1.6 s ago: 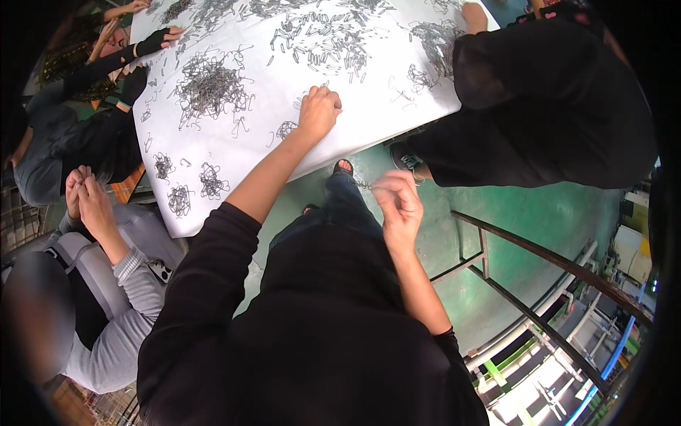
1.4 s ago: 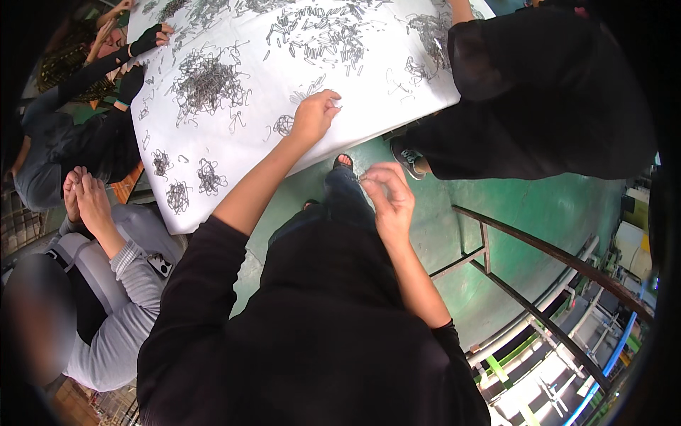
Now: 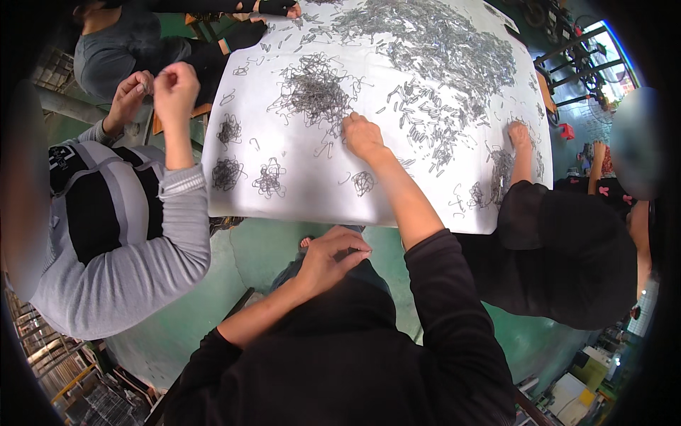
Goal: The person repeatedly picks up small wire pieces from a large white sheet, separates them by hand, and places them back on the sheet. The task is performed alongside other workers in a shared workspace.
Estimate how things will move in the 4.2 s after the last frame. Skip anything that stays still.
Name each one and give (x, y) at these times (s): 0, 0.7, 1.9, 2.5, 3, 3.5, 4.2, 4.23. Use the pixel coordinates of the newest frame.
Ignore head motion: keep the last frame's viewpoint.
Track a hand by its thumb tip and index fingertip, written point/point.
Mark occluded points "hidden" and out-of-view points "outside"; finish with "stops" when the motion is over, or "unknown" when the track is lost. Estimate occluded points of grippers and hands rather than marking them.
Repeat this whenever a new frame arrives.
chain of wire hooks and clips: (368, 251) (383, 255) (399, 249) (380, 242) (370, 248) (369, 250) (404, 252) (407, 251)
bent wire hook: hidden hidden hidden hidden hidden (394, 222) (419, 244) (419, 247)
left hand: (364, 254)/(366, 248) (375, 258)/(382, 249) (405, 190)/(406, 186) (372, 248)/(377, 243) (363, 251)/(366, 243) (368, 255)/(371, 246) (392, 257)/(401, 247) (393, 258)/(402, 248)
right hand: (351, 129)/(347, 128) (394, 260)/(395, 260) (403, 255)/(407, 253) (378, 245)/(381, 237) (350, 137)/(349, 133) (391, 231)/(393, 228) (410, 251)/(412, 252) (410, 253)/(413, 255)

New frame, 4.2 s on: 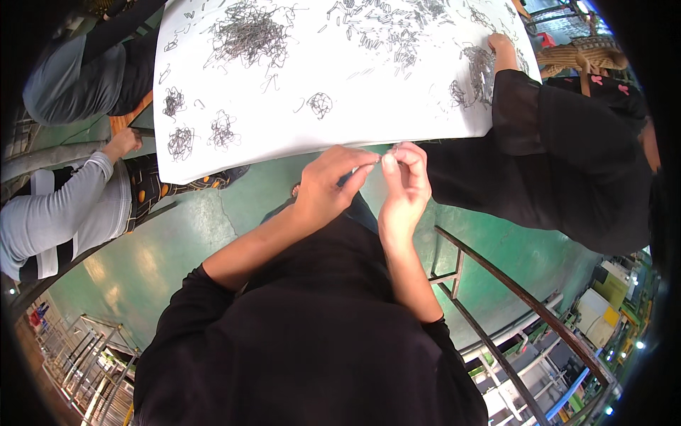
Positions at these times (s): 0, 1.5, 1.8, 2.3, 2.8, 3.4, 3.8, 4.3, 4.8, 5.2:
chain of wire hooks and clips: (380, 157) (344, 168) (341, 157) (328, 161) (331, 164) (365, 172) (377, 179) (368, 178) (357, 173) (342, 174)
small metal clip: hidden hidden hidden hidden hidden hidden (360, 86) (373, 113) (361, 164) hidden
left hand: (366, 170)/(373, 155) (344, 156)/(348, 151) (329, 167)/(333, 160) (324, 168)/(325, 159) (325, 173)/(327, 162) (353, 176)/(360, 158) (359, 91)/(360, 85) (366, 118)/(368, 114) (353, 172)/(356, 167) (333, 180)/(336, 171)
right hand: (383, 158)/(388, 159) (343, 171)/(350, 167) (343, 147)/(345, 141) (278, 75)/(279, 74) (339, 101)/(338, 101) (367, 173)/(373, 172) (375, 185)/(382, 182) (370, 183)/(375, 180) (353, 181)/(359, 177) (343, 147)/(342, 137)

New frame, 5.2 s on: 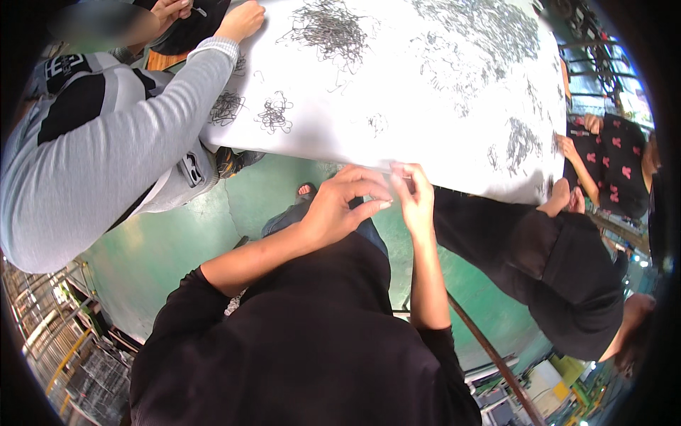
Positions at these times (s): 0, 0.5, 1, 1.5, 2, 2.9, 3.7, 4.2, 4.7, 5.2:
chain of wire hooks and clips: (390, 201) (384, 197) (390, 208) (409, 206) (418, 204) (401, 197) (373, 199) (382, 203) (387, 196) (389, 193)
bent wire hook: hidden (333, 78) (418, 174) (425, 205) hidden hidden hidden hidden hidden hidden
left hand: (380, 203)/(386, 197) (378, 203)/(380, 194) (383, 209)/(389, 204) (399, 209)/(411, 200) (420, 135)/(423, 127) (404, 190)/(405, 186) (366, 202)/(367, 195) (376, 205)/(378, 199) (383, 199)/(382, 192) (385, 196)/(383, 187)
right hand: (389, 175)/(391, 165) (335, 78)/(341, 79) (419, 173)/(417, 172) (425, 209)/(426, 205) (431, 217)/(436, 215) (401, 203)/(411, 199) (350, 84)/(349, 83) (359, 79)/(360, 78) (351, 85)/(352, 84) (359, 73)/(361, 74)

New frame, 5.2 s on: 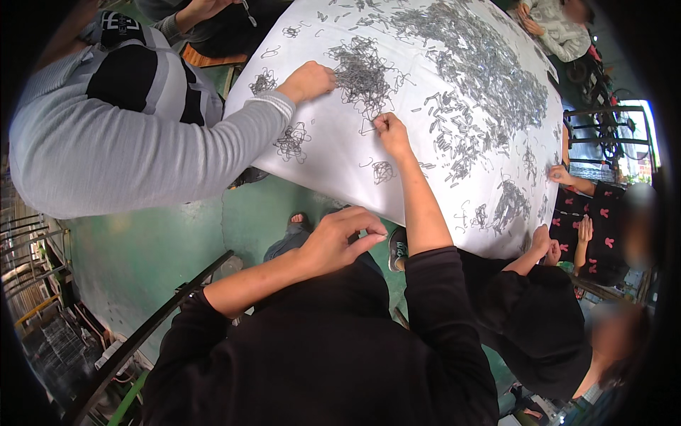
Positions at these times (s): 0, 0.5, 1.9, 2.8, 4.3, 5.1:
chain of wire hooks and clips: (384, 236) (396, 237) (400, 265) (496, 286) outside outside
left hand: (380, 239)/(380, 231) (387, 240)/(386, 233) (382, 261)/(387, 258) (389, 242)/(393, 240) outside (382, 406)/(396, 408)
right hand: (375, 120)/(377, 121) (362, 122)/(368, 123) (434, 216)/(437, 215) (417, 212)/(428, 203) outside unknown

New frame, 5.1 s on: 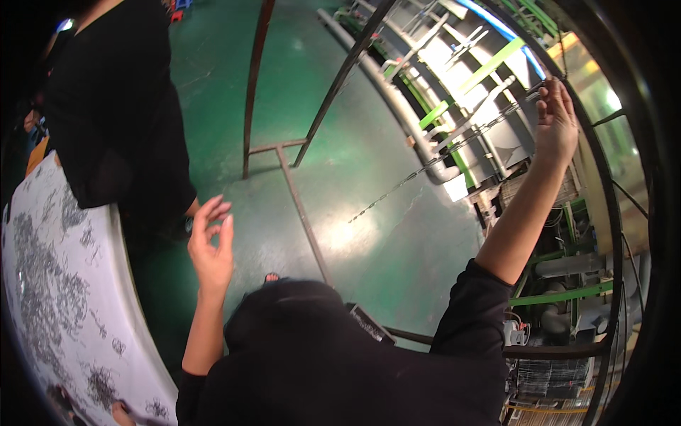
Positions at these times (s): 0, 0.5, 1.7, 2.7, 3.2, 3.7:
chain of wire hooks and clips: (442, 157) (465, 144) (447, 161) (452, 151) hidden hidden
short chain of wire hooks: hidden hidden hidden (357, 212) (197, 264) (116, 301)
left hand: (228, 218)/(220, 198) (235, 217)/(229, 199) (211, 254)/(206, 242) (197, 287)/(194, 281) (153, 318)/(149, 314) (82, 295)/(75, 292)
right hand: (555, 85)/(553, 78) (564, 72)/(569, 79) (380, 201)/(385, 200) (362, 208)/(365, 211) (206, 254)/(209, 254) (118, 297)/(115, 293)

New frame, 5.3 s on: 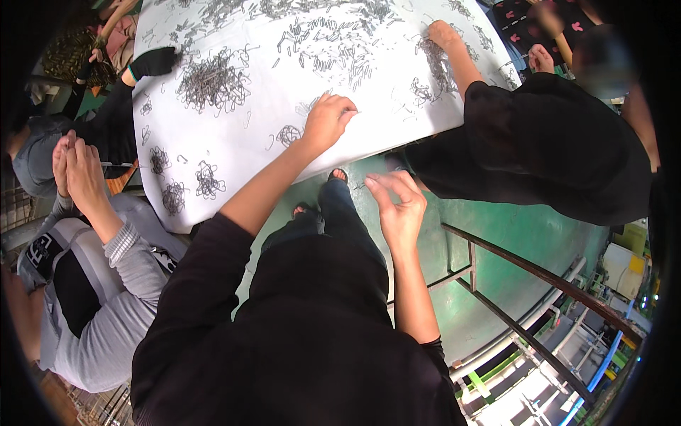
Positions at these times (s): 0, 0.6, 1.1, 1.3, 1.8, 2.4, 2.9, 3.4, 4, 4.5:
short chain of wire hooks: (361, 184) (314, 97) (249, 81) (211, 115) (242, 151) (307, 115) (365, 86) (351, 85) (307, 77) (273, 52)
bent wire hook: hidden hidden hidden (258, 115) (261, 111) (314, 97) (388, 65) (372, 62) hidden hidden
small metal clip: hidden hidden hidden hidden hidden hidden hidden (334, 94) (300, 46) (267, 33)
left hand: (354, 113)/(354, 109) (312, 86)/(315, 81) (247, 92)/(244, 86) (213, 127)/(207, 119) (240, 161)/(236, 153) (296, 120)/(295, 106) (321, 98)/(317, 96) (332, 100)/(332, 96) (292, 42)/(295, 39) (262, 43)/(264, 39)
right hand: (368, 182)/(371, 180) (318, 104)/(324, 102) (285, 93)/(280, 82) (265, 112)/(262, 108) (265, 126)/(267, 122) (312, 107)/(319, 102) (381, 76)/(390, 72) (366, 71)/(374, 69) (311, 64)/(317, 63) (279, 60)/(284, 56)

